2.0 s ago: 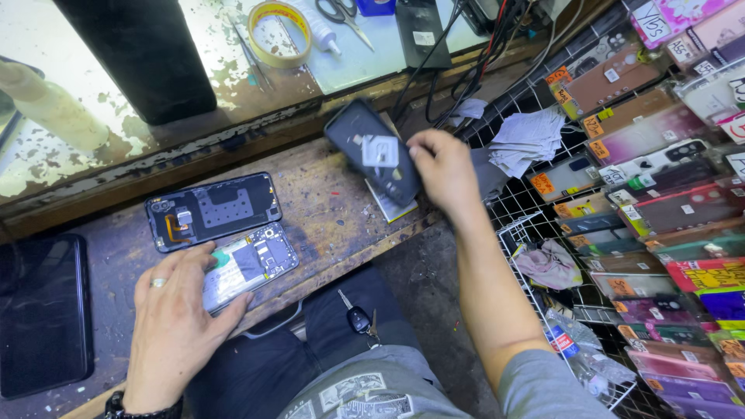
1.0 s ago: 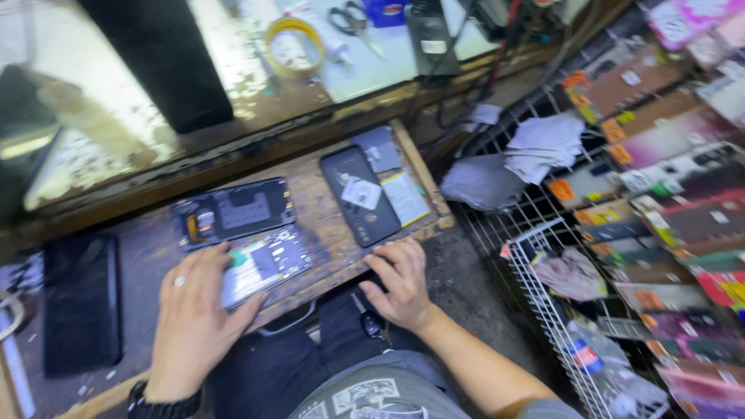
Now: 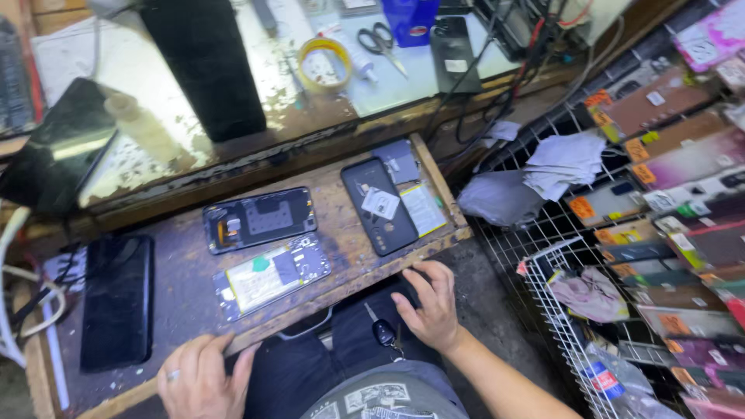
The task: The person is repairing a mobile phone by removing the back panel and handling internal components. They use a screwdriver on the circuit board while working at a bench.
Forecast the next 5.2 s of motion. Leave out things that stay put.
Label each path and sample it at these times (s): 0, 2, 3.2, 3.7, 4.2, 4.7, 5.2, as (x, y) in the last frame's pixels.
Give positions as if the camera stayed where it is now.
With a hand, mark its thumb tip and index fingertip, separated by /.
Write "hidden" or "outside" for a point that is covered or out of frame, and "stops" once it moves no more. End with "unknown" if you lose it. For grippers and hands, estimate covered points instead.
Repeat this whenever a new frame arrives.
opened phone with exposed battery and circuit board: (272, 276) (272, 276) (272, 276) (272, 276) (272, 276) (272, 276) (264, 291)
silver precision screwdriver: hidden hidden hidden hidden outside (364, 237) (310, 242)
left hand: (250, 355)/(224, 340) (239, 324)/(217, 314) unknown
right hand: (392, 294)/(403, 269) (421, 250)/(428, 236) outside unknown

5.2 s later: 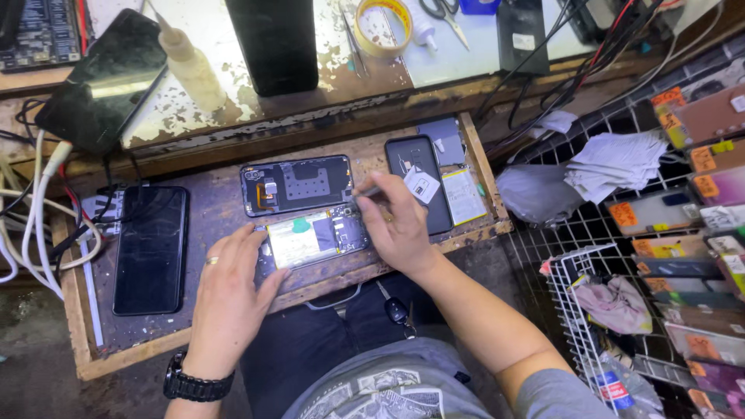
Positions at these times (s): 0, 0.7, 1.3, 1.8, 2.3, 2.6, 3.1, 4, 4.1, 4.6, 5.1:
silver precision screwdriver: (363, 194) (352, 195) (348, 198) (349, 198) (347, 196) (337, 197) (332, 198) (336, 195) (336, 196) (339, 194) (338, 200)
left hand: (285, 272)/(262, 230) (295, 250)/(252, 202) stops
right hand: (365, 204)/(378, 172) (352, 205)/(362, 178) (345, 210)/(354, 185) (348, 208)/(357, 182) (346, 207)/(355, 181) (343, 207)/(340, 187) (335, 196)/(330, 174) (334, 205)/(334, 175) (339, 199)/(329, 173) (340, 201)/(332, 172) (335, 209)/(328, 174)

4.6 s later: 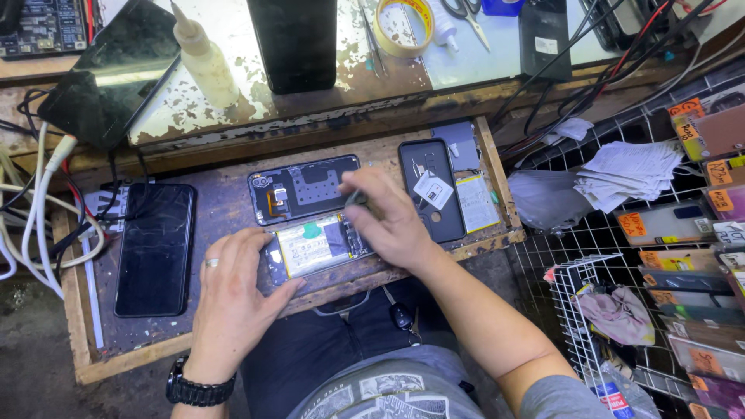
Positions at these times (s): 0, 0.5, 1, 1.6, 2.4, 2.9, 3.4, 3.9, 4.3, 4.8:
opened phone with exposed battery and circuit board: (317, 244) (319, 243) (318, 242) (330, 240) (331, 240) (339, 240) (325, 239) (320, 239) (315, 241) (317, 245)
silver precision screwdriver: (353, 199) (351, 205) (357, 198) (358, 198) (358, 199) (364, 194) (378, 191) (363, 194) (364, 188) (365, 196)
left hand: (297, 285)/(265, 240) (299, 254)/(280, 225) (296, 253)/(283, 230) (328, 231)/(324, 215) (328, 233)/(323, 217) (339, 215)/(336, 203) (306, 220)/(302, 202) (288, 285)/(264, 239) (288, 282)/(262, 244) (290, 284)/(264, 247)
right hand: (353, 205)/(347, 176) (347, 214)/(344, 179) (360, 206)/(365, 167) (360, 209)/(368, 172) (360, 210)/(367, 175) (365, 206)/(381, 170) (377, 202)/(391, 168) (365, 201)/(360, 177) (364, 196)/(362, 172) (369, 196)/(363, 169)

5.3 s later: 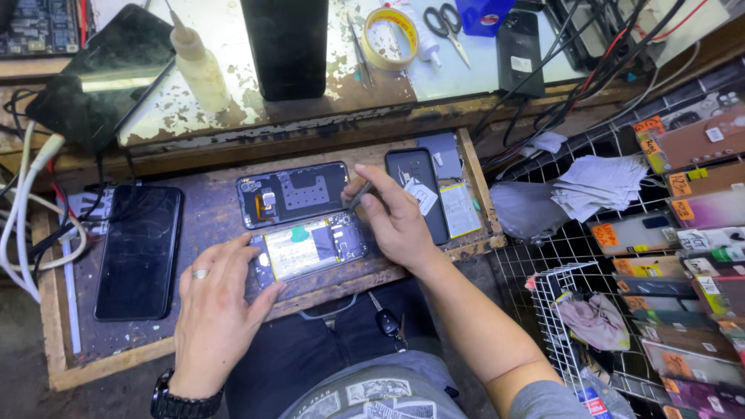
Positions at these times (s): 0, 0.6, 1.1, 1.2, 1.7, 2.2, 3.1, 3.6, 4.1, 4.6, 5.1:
opened phone with exposed battery and circuit board: (309, 247) (310, 242) (339, 237) (340, 237) (342, 236) (344, 235) (341, 235) (341, 236) (314, 241) (307, 245) (308, 246)
silver precision screwdriver: (359, 196) (371, 197) (369, 194) (374, 190) (384, 186) (385, 186) (380, 189) (391, 190) (383, 191) (368, 200) (353, 201)
left hand: (277, 286)/(253, 251) (289, 270)/(274, 244) (341, 229)/(335, 213) (340, 227)/(335, 213) (340, 227)/(336, 212) (344, 224)/(341, 210) (342, 211)/(341, 204) (343, 206)/(339, 205) (294, 222)/(286, 210) (276, 286)/(256, 254) (277, 286)/(257, 252)
right hand: (360, 199)/(358, 168) (371, 204)/(381, 167) (370, 202)/(378, 169) (373, 199)/(383, 162) (381, 192)/(396, 161) (383, 191)/(396, 160) (379, 197)/(394, 163) (387, 195)/(409, 161) (381, 200)/(394, 166) (366, 207)/(374, 182) (356, 206)/(348, 183)

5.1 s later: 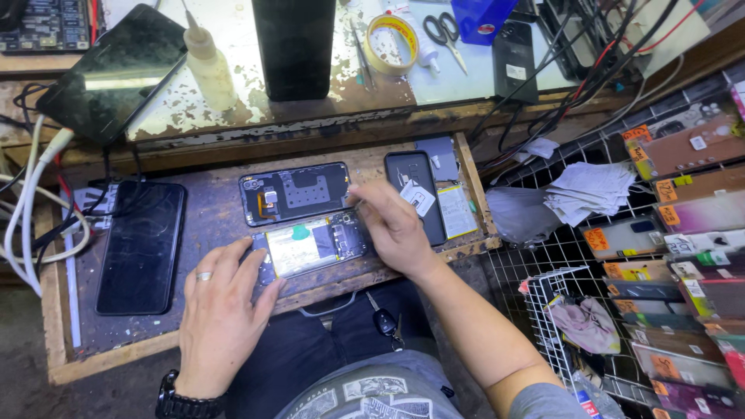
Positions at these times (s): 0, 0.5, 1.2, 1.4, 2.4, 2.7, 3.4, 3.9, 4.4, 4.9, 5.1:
opened phone with exposed battery and circuit board: (310, 244) (308, 245) (308, 241) (305, 242) (327, 236) (347, 234) (351, 232) (350, 233) (352, 233) (288, 237) (288, 236)
silver precision screwdriver: (355, 200) (361, 195) (369, 189) (366, 189) (383, 192) (382, 190) (385, 190) (382, 196) (383, 194) (395, 190) (398, 189)
left hand: (278, 284)/(258, 250) (278, 283)/(258, 250) (276, 283)/(256, 249) (276, 282)/(255, 249) (326, 247)/(318, 223) (345, 236)/(342, 213) (350, 231)/(346, 209) (349, 231)/(344, 209) (352, 227)/(348, 208) (362, 205)/(356, 203) (360, 204)/(353, 203)
right hand: (359, 205)/(351, 182) (367, 201)/(359, 175) (369, 197)/(367, 170) (370, 194)/(370, 169) (383, 200)/(396, 163) (383, 197)/(395, 160) (383, 197)/(394, 162) (374, 204)/(382, 173) (381, 203)/(398, 169) (393, 199)/(418, 163) (394, 199)/(418, 162)

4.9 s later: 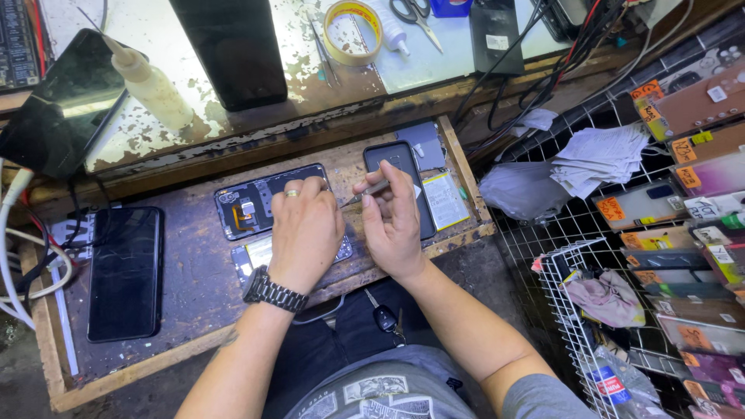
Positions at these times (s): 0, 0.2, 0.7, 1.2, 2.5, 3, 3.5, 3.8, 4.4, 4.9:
opened phone with exposed battery and circuit board: (263, 253) (263, 252) (265, 252) (314, 249) (287, 251) (285, 251) stops
silver precision screwdriver: (365, 192) (368, 191) (368, 194) (374, 190) (322, 231) (316, 231) (320, 225) (316, 227) (318, 230) (316, 237)
left hand: (337, 211)/(331, 209) (334, 210)/(327, 210) (337, 212)/(329, 211) (305, 197)/(297, 201) (261, 290)/(248, 274) (264, 291)/(248, 273) stops
right hand: (367, 201)/(383, 162) (367, 202)/(383, 162) (367, 202)/(385, 162) (373, 199)/(392, 159) (323, 239)/(324, 214) (321, 238)/(308, 216) (322, 234)/(312, 207) (318, 235)/(309, 211) (324, 235)/(311, 211) (321, 248)/(314, 217)

